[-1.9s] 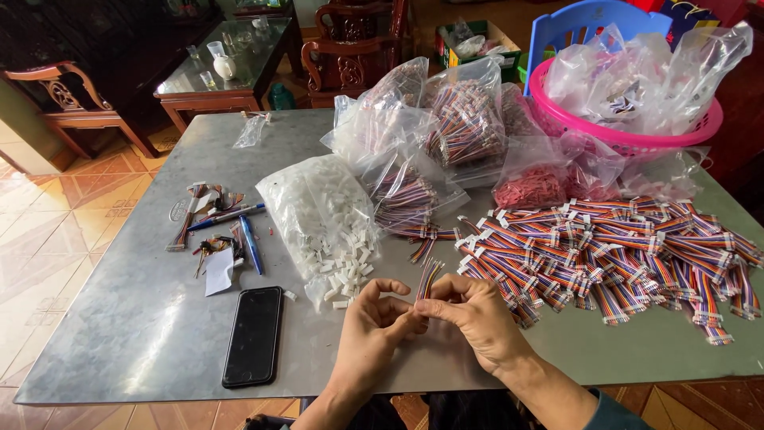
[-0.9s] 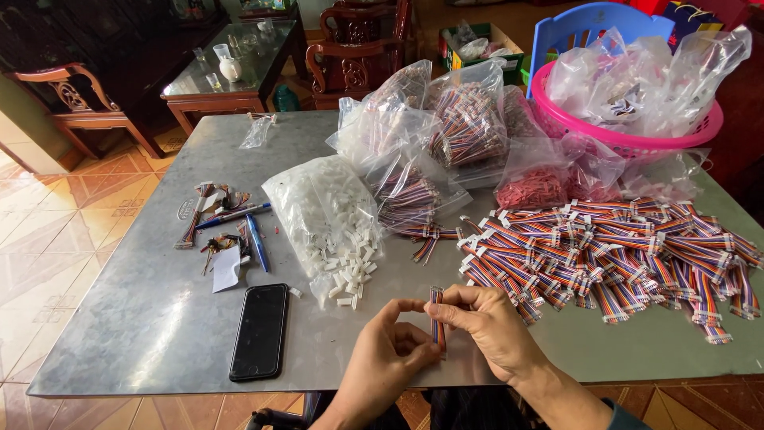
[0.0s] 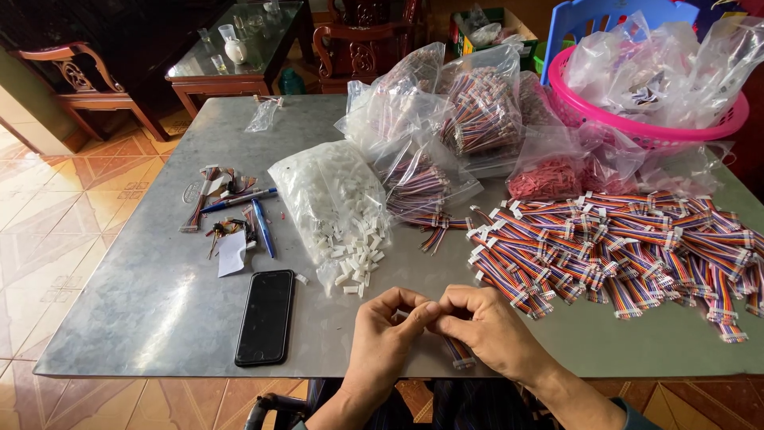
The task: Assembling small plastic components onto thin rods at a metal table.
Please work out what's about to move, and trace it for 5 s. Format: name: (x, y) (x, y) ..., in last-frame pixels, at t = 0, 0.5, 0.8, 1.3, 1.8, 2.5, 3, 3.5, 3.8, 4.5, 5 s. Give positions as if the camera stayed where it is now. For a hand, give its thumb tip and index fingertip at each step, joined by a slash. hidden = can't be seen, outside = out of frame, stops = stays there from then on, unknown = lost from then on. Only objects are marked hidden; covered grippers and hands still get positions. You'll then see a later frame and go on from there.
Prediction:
multicolored ribbon cable: (451, 342) (458, 292) (458, 292) (455, 289) (452, 282) (452, 287) (455, 287) (450, 292) stops
small white plastic connector: hidden hidden (349, 297) (383, 285) (418, 273) (425, 279) (428, 281) (433, 289) stops
left hand: (437, 306)/(430, 313) (396, 307)/(374, 287) (370, 295)/(351, 293) (402, 290)/(402, 286) (418, 275)/(420, 271) (418, 275)/(428, 267) (422, 278)/(432, 271) (428, 293)/(435, 278) stops
right hand: (428, 317)/(442, 334) (446, 290)/(446, 302) (445, 288)/(450, 304) (443, 288)/(444, 301) (444, 280)/(440, 288) (436, 283)/(435, 294) (440, 284)/(445, 301) (446, 291)/(447, 307) (440, 290)/(443, 304) (437, 293)/(449, 306) (433, 294)/(441, 306)

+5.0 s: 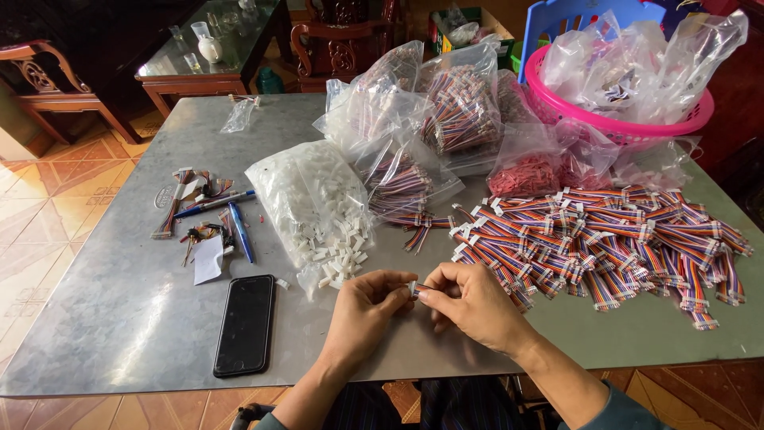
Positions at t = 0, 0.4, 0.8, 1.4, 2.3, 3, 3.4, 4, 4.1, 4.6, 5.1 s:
multicolored ribbon cable: (432, 222) (432, 222) (432, 222) (432, 222) (432, 222) (430, 219) (420, 231) (422, 293) (422, 298) (432, 316) (427, 336)
left hand: (408, 289)/(417, 281) (408, 290)/(419, 282) (407, 288)/(417, 278) (404, 278)/(409, 295) (404, 279)/(404, 299) (409, 284)/(415, 285) (410, 281)/(413, 284) (421, 320)/(416, 323) (421, 323)/(420, 325) (425, 333)/(421, 340) (417, 304)/(415, 314)
right hand: (418, 294)/(425, 305) (418, 289)/(422, 300) (420, 295)/(425, 305) (411, 293)/(416, 299) (410, 291)/(415, 308) (442, 226)/(440, 215) (437, 223)/(430, 222) (415, 313)/(411, 314) (414, 315)/(413, 317) (419, 304)/(431, 321) (414, 316)/(425, 328)

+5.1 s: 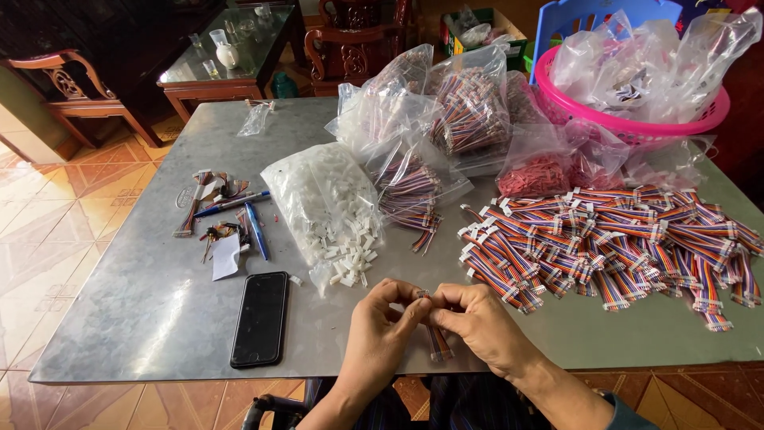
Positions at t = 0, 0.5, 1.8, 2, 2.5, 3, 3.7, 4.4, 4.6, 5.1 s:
multicolored ribbon cable: (436, 331) (445, 331) (444, 282) (444, 277) (439, 276) (439, 281) (443, 282) stops
small white plastic connector: hidden hidden hidden hidden (419, 271) (415, 273) (418, 275) (425, 284) stops
left hand: (427, 300)/(424, 309) (428, 298)/(429, 302) (352, 283)/(346, 277) (384, 279)/(378, 271) (420, 278)/(415, 273) (408, 270)/(416, 261) (412, 272)/(422, 265) (419, 281)/(426, 272) stops
right hand: (424, 312)/(434, 323) (426, 311)/(443, 326) (433, 281)/(435, 290) (434, 275)/(436, 286) (432, 274)/(432, 280) (429, 280)/(429, 289) (432, 281)/(430, 289) (438, 284)/(441, 303) (440, 285)/(442, 303) (434, 284)/(436, 299)

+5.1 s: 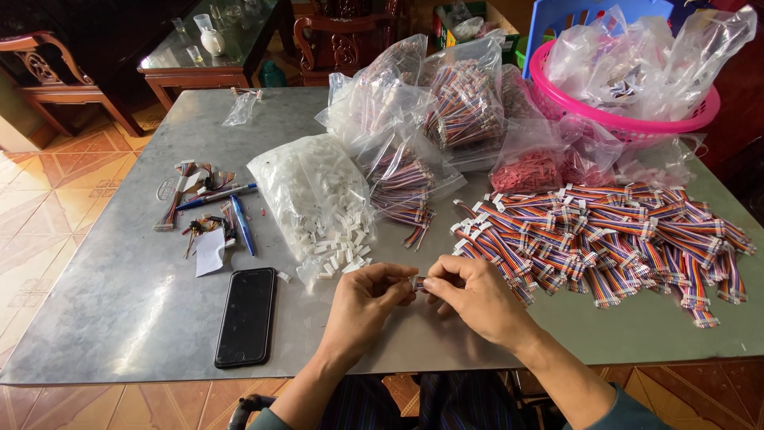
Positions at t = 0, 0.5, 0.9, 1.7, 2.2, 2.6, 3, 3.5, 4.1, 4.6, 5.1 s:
multicolored ribbon cable: (434, 284) (432, 287) (436, 289) (433, 288) (428, 287) (426, 287) (455, 258) hidden hidden hidden hidden
multicolored ribbon cable: hidden hidden hidden hidden hidden hidden hidden (409, 245) (406, 263) (413, 291) (429, 311)
small white plastic connector: (415, 283) (414, 284) (411, 284) (410, 282) (420, 269) (428, 258) (436, 249) hidden hidden hidden hidden
left hand: (411, 283)/(417, 274) (410, 285)/(416, 276) (408, 283)/(416, 275) (404, 272)/(409, 291) (410, 279)/(413, 293) (404, 273)/(403, 296) (404, 272)/(416, 272) (407, 275)/(413, 280) (407, 277)/(401, 265) (415, 310)/(399, 277) (435, 336)/(423, 290)
right hand: (425, 281)/(426, 296) (422, 286)/(424, 299) (420, 291)/(429, 300) (415, 284)/(416, 295) (417, 284)/(418, 298) (412, 286)/(414, 301) (440, 257)/(440, 267) (408, 224)/(418, 220) (410, 271)/(408, 266) (408, 307)/(410, 311) (419, 294)/(423, 303)

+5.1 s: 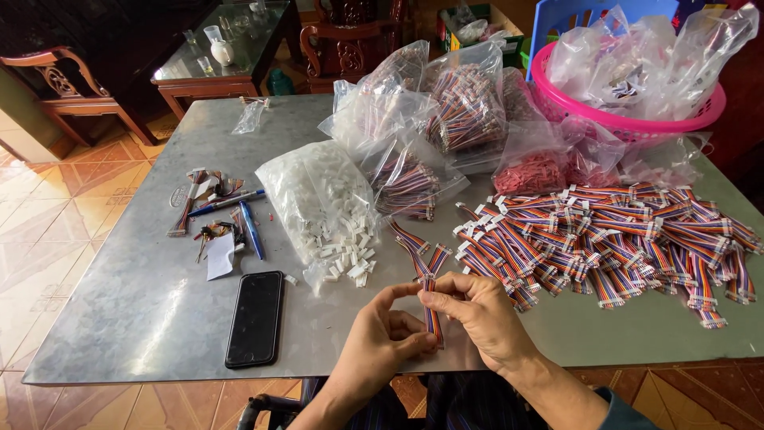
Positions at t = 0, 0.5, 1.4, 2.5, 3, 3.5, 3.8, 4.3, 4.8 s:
multicolored ribbon cable: (431, 313) (435, 332) (445, 287) (437, 284) (436, 286) (438, 288) (436, 288) (434, 294) (435, 295)
small white plastic connector: hidden hidden hidden (407, 282) (410, 280) (413, 281) (416, 286) (418, 290) (419, 294)
left hand: (437, 337)/(426, 292) (420, 302)/(417, 307) (380, 295)/(356, 288) (408, 286)/(408, 284) (404, 277)/(414, 269) (406, 279)/(415, 273) (410, 281)/(419, 277) (415, 293)/(423, 280) (412, 296)/(420, 284)
right hand: (421, 297)/(425, 305) (414, 312)/(419, 326) (434, 282)/(436, 297) (425, 283)/(422, 294) (422, 287)/(419, 293) (425, 286)/(431, 301) (427, 287)/(435, 305) (435, 295)/(436, 313) (427, 295)/(431, 309)

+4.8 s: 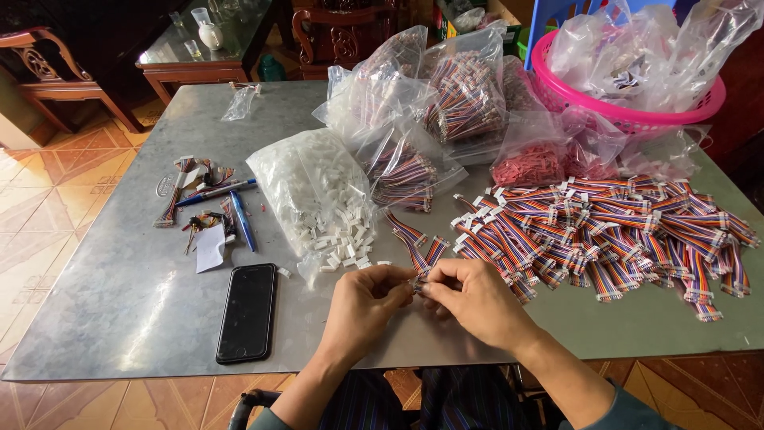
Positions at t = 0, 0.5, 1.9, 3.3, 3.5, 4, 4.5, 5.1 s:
multicolored ribbon cable: (432, 288) (434, 286) (430, 283) (427, 282) (423, 281) (495, 233) hidden hidden
multicolored ribbon cable: (434, 251) (434, 251) (434, 251) (434, 251) (434, 251) (434, 251) (427, 267) (439, 260)
small white plastic connector: (415, 287) (415, 284) (407, 280) (410, 275) (408, 271) (478, 228) hidden hidden
left hand: (408, 288)/(417, 276) (407, 284)/(417, 272) (400, 268)/(403, 286) (403, 268)/(403, 291) (404, 269)/(405, 293) (433, 296)/(412, 285) (408, 281)/(413, 255) (416, 282)/(407, 265)
right hand: (424, 287)/(428, 302) (423, 286)/(428, 302) (412, 285)/(415, 284) (413, 283)/(418, 298) (412, 280)/(417, 298) (478, 237)/(482, 220) (429, 262)/(430, 266) (442, 273)/(437, 257)

